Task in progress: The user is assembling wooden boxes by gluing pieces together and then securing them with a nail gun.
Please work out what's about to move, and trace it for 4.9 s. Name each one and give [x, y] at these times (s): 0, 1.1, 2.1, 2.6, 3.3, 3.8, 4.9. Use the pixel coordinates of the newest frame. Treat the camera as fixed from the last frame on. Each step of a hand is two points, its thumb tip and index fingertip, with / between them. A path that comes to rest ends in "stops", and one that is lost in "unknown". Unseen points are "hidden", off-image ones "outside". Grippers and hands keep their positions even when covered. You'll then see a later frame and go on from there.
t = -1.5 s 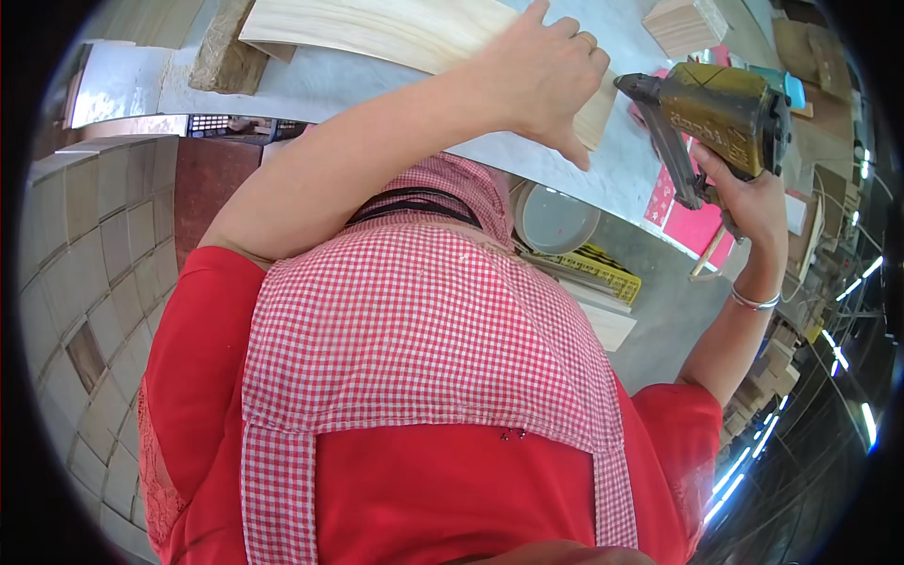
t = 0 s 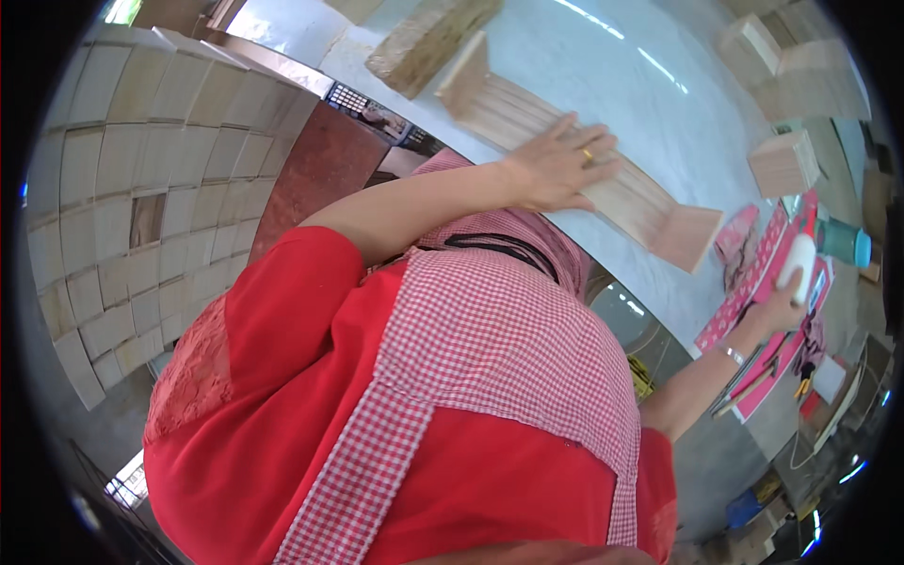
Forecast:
white glue bottle with red nozzle: [798, 264] [643, 138] [626, 90] [715, 132] [737, 343] [765, 305] [773, 239]
wooden box frame: [579, 167] [599, 153] stops
left hand: [590, 205]/[616, 163] [640, 236]/[662, 183] [623, 215]/[639, 164] [614, 208]/[634, 154] [585, 176]/[614, 123] [584, 177]/[611, 124] outside
right hand: [799, 271]/[800, 280] [686, 158]/[710, 142] [644, 98]/[692, 91] [752, 149]/[754, 155] [749, 353]/[764, 342] [771, 305]/[787, 308] [774, 243]/[781, 255]

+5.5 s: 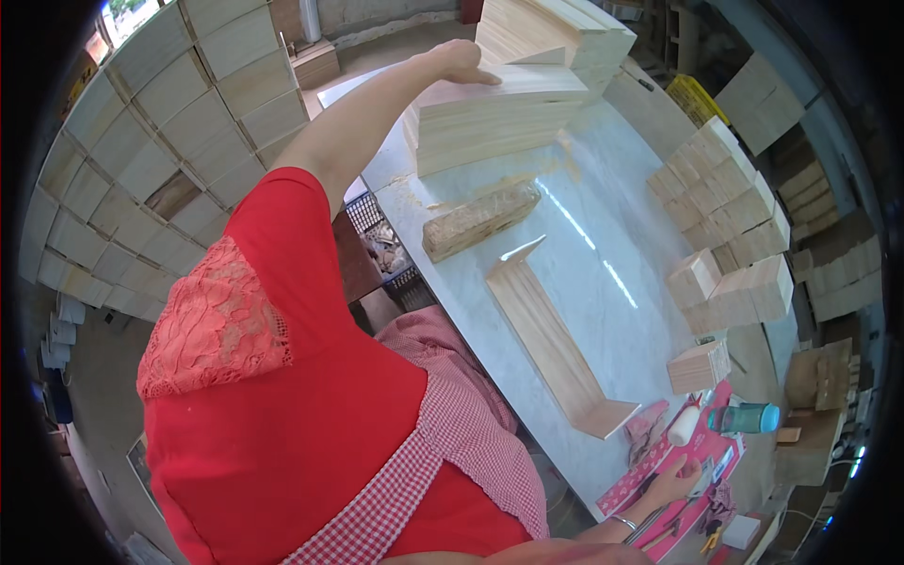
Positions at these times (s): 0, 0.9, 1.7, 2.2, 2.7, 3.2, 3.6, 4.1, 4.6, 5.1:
wooden box frame: [551, 343] [551, 343] [551, 343] [551, 343] [551, 343] [551, 343] [551, 343] [551, 343] [578, 387] [579, 389]
long wooden plank: [516, 61] hidden hidden [475, 99] [436, 2] [582, 293] [588, 317] [579, 335] [562, 317] [565, 317]
left hand: [497, 87]/[463, 71] [438, 120]/[441, 110] [465, 129]/[467, 129] [461, 99]/[464, 101] outside/[414, 6] [593, 260]/[564, 222] [593, 411]/[667, 380] [588, 412]/[652, 374] [570, 396]/[627, 362] [570, 402]/[623, 367]
right hand: [686, 456]/[696, 460] [675, 495]/[682, 501] [656, 497]/[661, 505] [666, 493]/[673, 500] [690, 472]/[700, 477] [660, 390]/[658, 375] [634, 407]/[638, 393] [621, 435]/[632, 421] [556, 393]/[604, 382] [554, 388]/[605, 378]

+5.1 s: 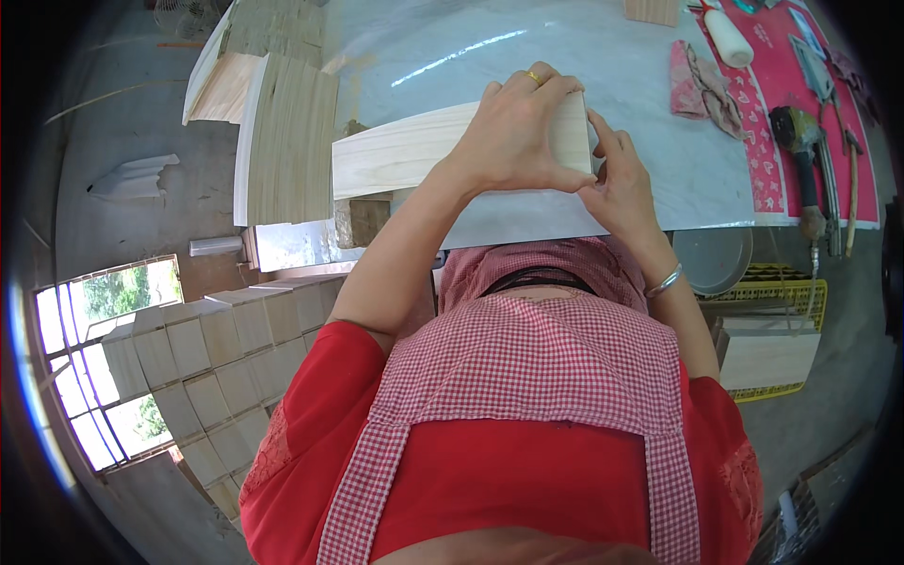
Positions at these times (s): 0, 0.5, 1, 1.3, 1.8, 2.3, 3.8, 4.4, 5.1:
nail gun: [801, 153] [801, 153] [801, 153] [801, 153] [801, 153] [801, 153] [700, 134] [690, 120] [666, 44]
wooden box frame: [588, 148] [590, 150] [588, 145] [506, 187] [513, 185] [515, 186] [436, 182] [441, 180] [449, 181]
left hand: [580, 178]/[572, 87] [578, 176]/[573, 88] [571, 174]/[567, 89] [572, 171]/[564, 88] [574, 170]/[565, 87] [577, 172]/[566, 86] [596, 164]/[581, 91] [604, 154]/[582, 86] [603, 168]/[578, 98]
right hand: [574, 176]/[590, 110] [576, 180]/[590, 112] [562, 175]/[583, 91] [570, 224]/[589, 150] [575, 201]/[600, 131] [599, 255]/[614, 185] [702, 192]/[710, 134] [697, 182]/[704, 127] [676, 93]/[680, 51]

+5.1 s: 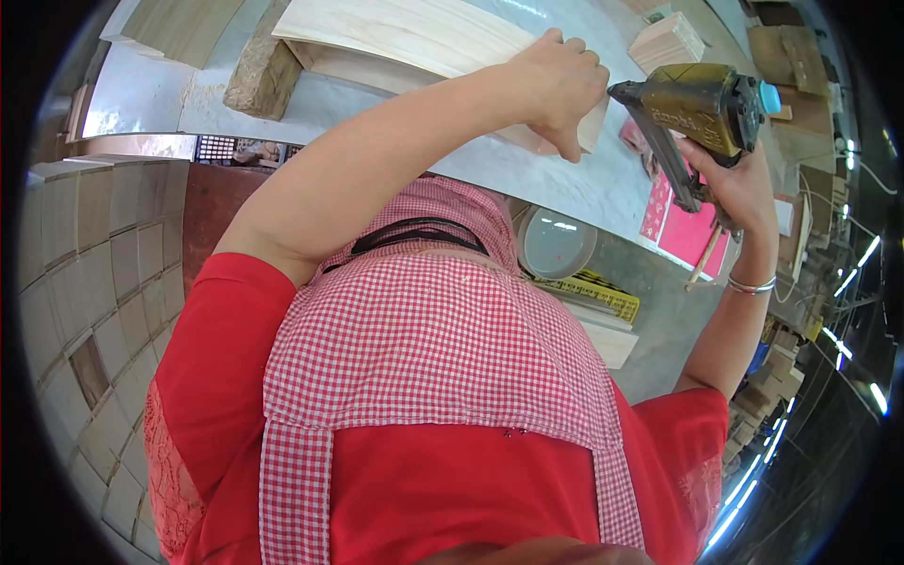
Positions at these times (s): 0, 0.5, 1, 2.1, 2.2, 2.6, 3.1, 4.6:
nail gun: [692, 113] [705, 123] [731, 212] [618, 38] [605, 28] [598, 17] [598, 15] [607, 48]
wooden box frame: [417, 78] [420, 83] [512, 105] [509, 121] [508, 118] [508, 120] [503, 118] [528, 130]
long wooden plank: [438, 40] [442, 38] [519, 60] [541, 100] [539, 98] [541, 101] [531, 101] [550, 111]
left hand: [566, 148]/[578, 83] [567, 166]/[584, 117] [476, 127]/[455, 97] [471, 39]/[457, 57] [474, 39]/[461, 57] [472, 47]/[481, 56] [460, 120]/[470, 30] [482, 105]/[457, 35]
right hand: [681, 145]/[694, 122] [687, 151]/[705, 131] [715, 234]/[727, 222] [629, 100]/[639, 51] [619, 88]/[627, 41] [612, 84]/[618, 38] [611, 81]/[620, 39] [620, 121]/[629, 72]

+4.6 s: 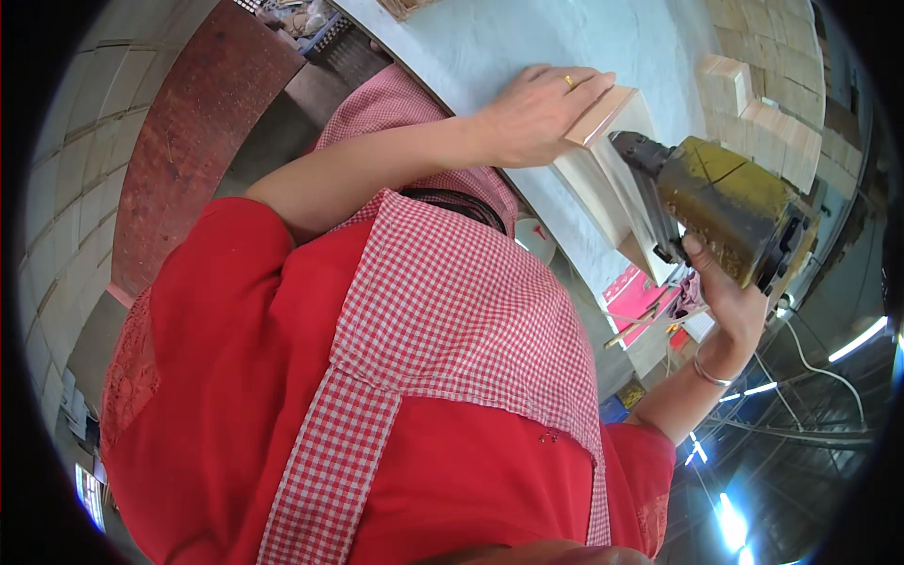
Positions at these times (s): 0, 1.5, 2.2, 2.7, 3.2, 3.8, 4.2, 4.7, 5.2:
nail gun: [720, 209] [695, 322] [637, 275] [642, 288] stops
wooden box frame: [605, 191] [605, 188] [567, 105] [589, 122] [600, 137] [587, 121] [585, 105] [591, 99] [612, 116]
left hand: [577, 141]/[612, 80] [546, 95]/[596, 69] [530, 8]/outside outside/[475, 4] outside outside outside outside [576, 158]/[590, 151]
right hand: [682, 245]/[708, 216] [682, 322]/[687, 324] [616, 284]/[641, 287] [622, 240]/[611, 216] [688, 256]/[660, 210] [694, 230]/[654, 194] [691, 216]/[651, 180] [686, 208]/[677, 202] [681, 212]/[684, 229]

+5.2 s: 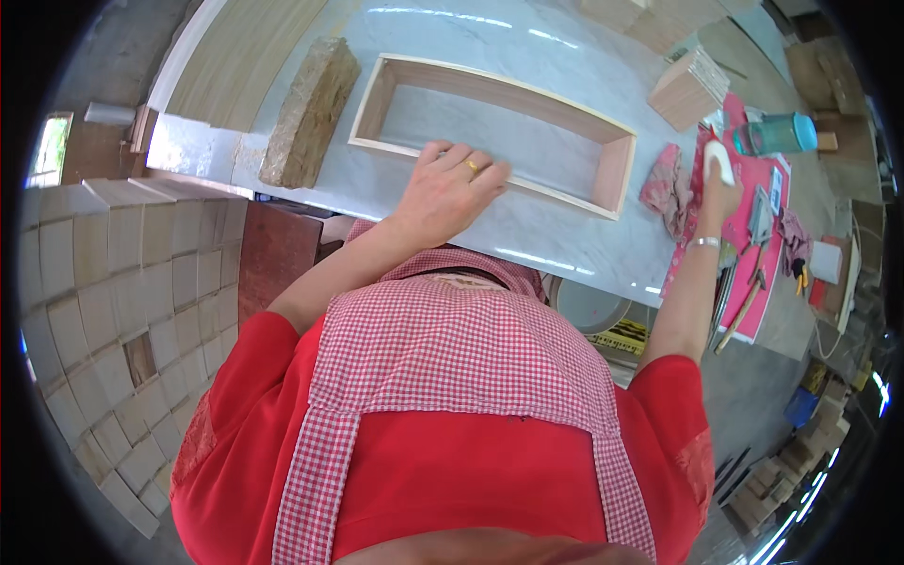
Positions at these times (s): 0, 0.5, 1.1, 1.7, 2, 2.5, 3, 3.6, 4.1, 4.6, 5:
white glue bottle with red nozzle: [718, 162] [565, 145] [448, 131] [463, 76] [469, 52] [533, 68] [636, 124] [699, 171] [698, 208] [683, 244] [464, 143]
left hand: [498, 192]/[499, 177] [501, 196]/[518, 171] [491, 218]/[517, 191] [489, 209]/[517, 182] [489, 210]/[514, 180] [484, 210]/[514, 179] [478, 205]/[505, 175] [471, 205]/[497, 172] [471, 201]/[497, 171] [481, 207]/[504, 170] [485, 218]/[506, 188]
right hand: [714, 154]/[735, 169] [583, 150]/[599, 131] [449, 135]/[482, 97] [458, 65]/[497, 56] [462, 39]/[501, 40] [532, 51]/[563, 62] [643, 110]/[660, 122] [710, 159]/[716, 173] [710, 198]/[715, 205] [700, 239]/[704, 237] [466, 129]/[500, 119]

